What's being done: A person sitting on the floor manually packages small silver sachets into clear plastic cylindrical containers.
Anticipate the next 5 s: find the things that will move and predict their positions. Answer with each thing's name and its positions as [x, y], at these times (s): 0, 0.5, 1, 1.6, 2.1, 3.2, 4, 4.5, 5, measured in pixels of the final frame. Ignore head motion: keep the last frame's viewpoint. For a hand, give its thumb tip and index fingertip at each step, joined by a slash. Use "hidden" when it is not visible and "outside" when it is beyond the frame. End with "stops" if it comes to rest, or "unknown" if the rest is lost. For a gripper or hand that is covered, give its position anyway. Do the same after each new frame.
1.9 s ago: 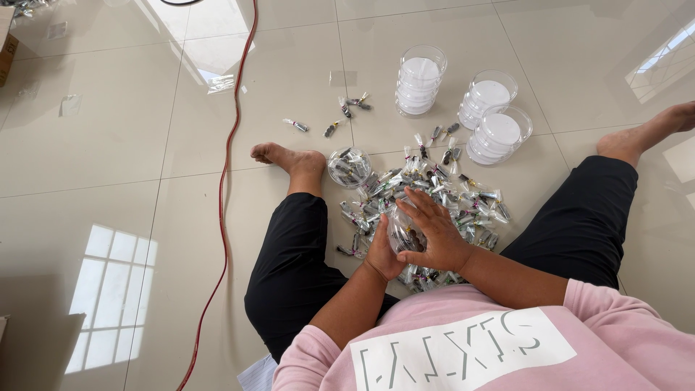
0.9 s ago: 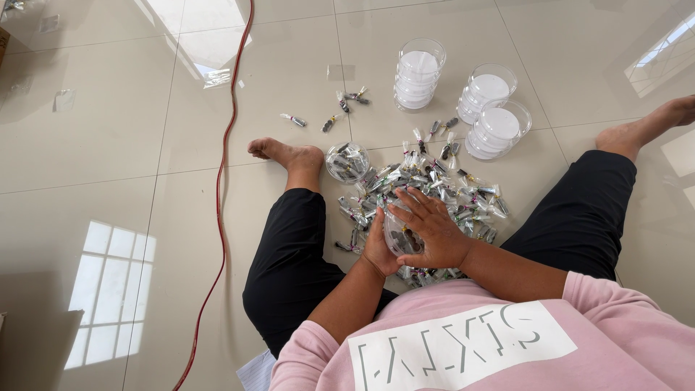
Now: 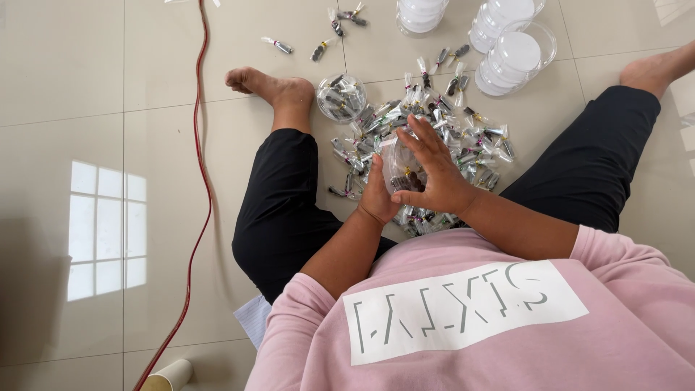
clear round lidded container of sachets: [404, 168] [407, 165] [412, 167] [450, 156] [479, 157] [489, 184] [485, 182] [472, 180] [472, 174]
left hand: [368, 152]/[412, 142] [366, 145]/[416, 142] [370, 143]/[422, 137] [396, 119]/[457, 116] [427, 132]/[480, 113] [443, 186]/[466, 101] [449, 190]/[460, 108] [453, 213]/[423, 123] [480, 238]/[428, 125]
right hand: [389, 200]/[397, 130] [393, 203]/[394, 137] [401, 205]/[401, 134] [436, 206]/[436, 138] [459, 207]/[473, 131] [470, 245]/[483, 176] [468, 245]/[486, 177] [473, 238]/[491, 134] [480, 223]/[496, 96]

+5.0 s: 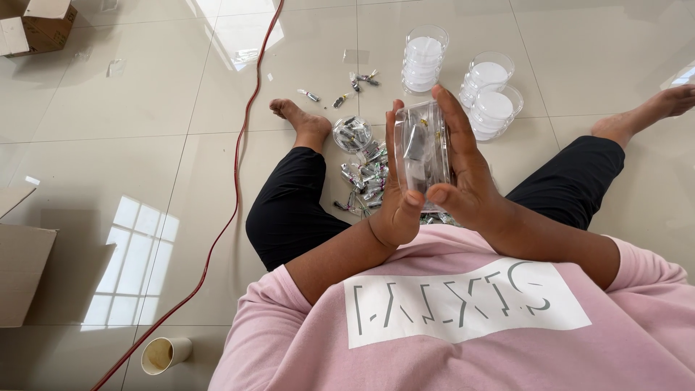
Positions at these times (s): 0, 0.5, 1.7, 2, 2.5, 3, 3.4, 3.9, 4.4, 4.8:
clear round lidded container of sachets: [421, 152] [422, 155] [427, 163] [429, 157] [426, 155] [434, 157] [440, 163] [420, 163] [431, 159] [419, 166]
left hand: [424, 206]/[387, 112] [375, 138]/[443, 126] [379, 136]/[432, 133] [398, 152]/[411, 117] [408, 164]/[406, 109] [430, 182]/[412, 110] [455, 214]/[420, 117] [405, 168]/[401, 116] [428, 185]/[410, 115] [392, 155]/[407, 123]
right hand: [428, 199]/[443, 88] [403, 214]/[423, 113] [412, 218]/[416, 127] [435, 202]/[442, 97] [425, 205]/[447, 97] [451, 196]/[451, 99] [463, 180]/[441, 107] [418, 218]/[443, 109] [438, 204]/[449, 104] [413, 219]/[429, 118]

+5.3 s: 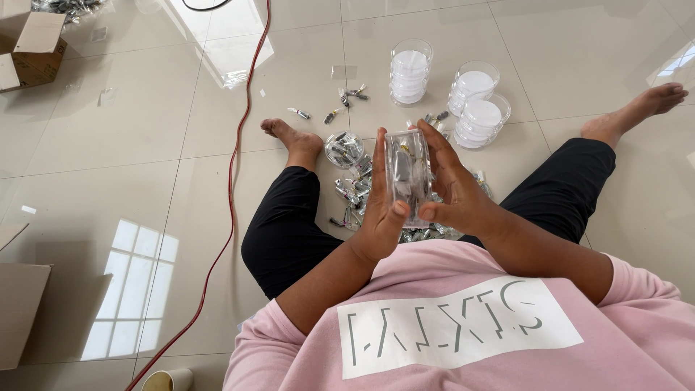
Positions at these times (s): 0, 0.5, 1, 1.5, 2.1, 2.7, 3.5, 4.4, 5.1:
clear round lidded container of sachets: [407, 177] [405, 183] [408, 178] [405, 194] [399, 185] [406, 183] [405, 185] [400, 197] [389, 218]
left hand: [407, 204]/[385, 131] [376, 172]/[404, 147] [407, 201]/[387, 133] [364, 168]/[409, 162] [387, 196]/[393, 141] [407, 205]/[384, 143] [377, 178]/[383, 144] [384, 165]/[407, 164] [364, 192]/[395, 197]
right hand: [418, 218]/[423, 120] [402, 237]/[408, 134] [416, 229]/[424, 122] [405, 240]/[393, 155] [402, 233]/[417, 132] [422, 199]/[420, 130] [403, 227]/[421, 126] [393, 240]/[405, 154] [383, 252]/[383, 182]

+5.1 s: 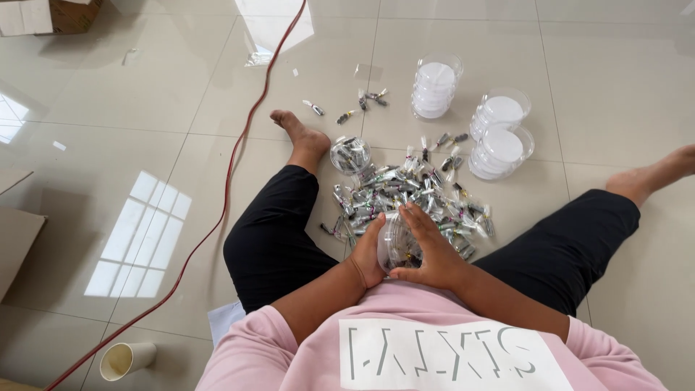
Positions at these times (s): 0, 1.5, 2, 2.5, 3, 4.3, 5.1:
clear round lidded container of sachets: [400, 242] [402, 230] [402, 241] [403, 234] [401, 240] [394, 230] [355, 146]
left hand: [379, 212]/[410, 220] [401, 218]/[391, 197] [380, 213]/[412, 222] [397, 218]/[395, 202] [382, 211]/[412, 220] [368, 207]/[360, 202] [318, 139]/[304, 142]
right hand: [388, 277]/[400, 205] [403, 242]/[420, 194] [395, 272]/[404, 203] [401, 245]/[420, 196] [392, 270]/[405, 202] [412, 223]/[410, 214] [363, 136]/[371, 137]

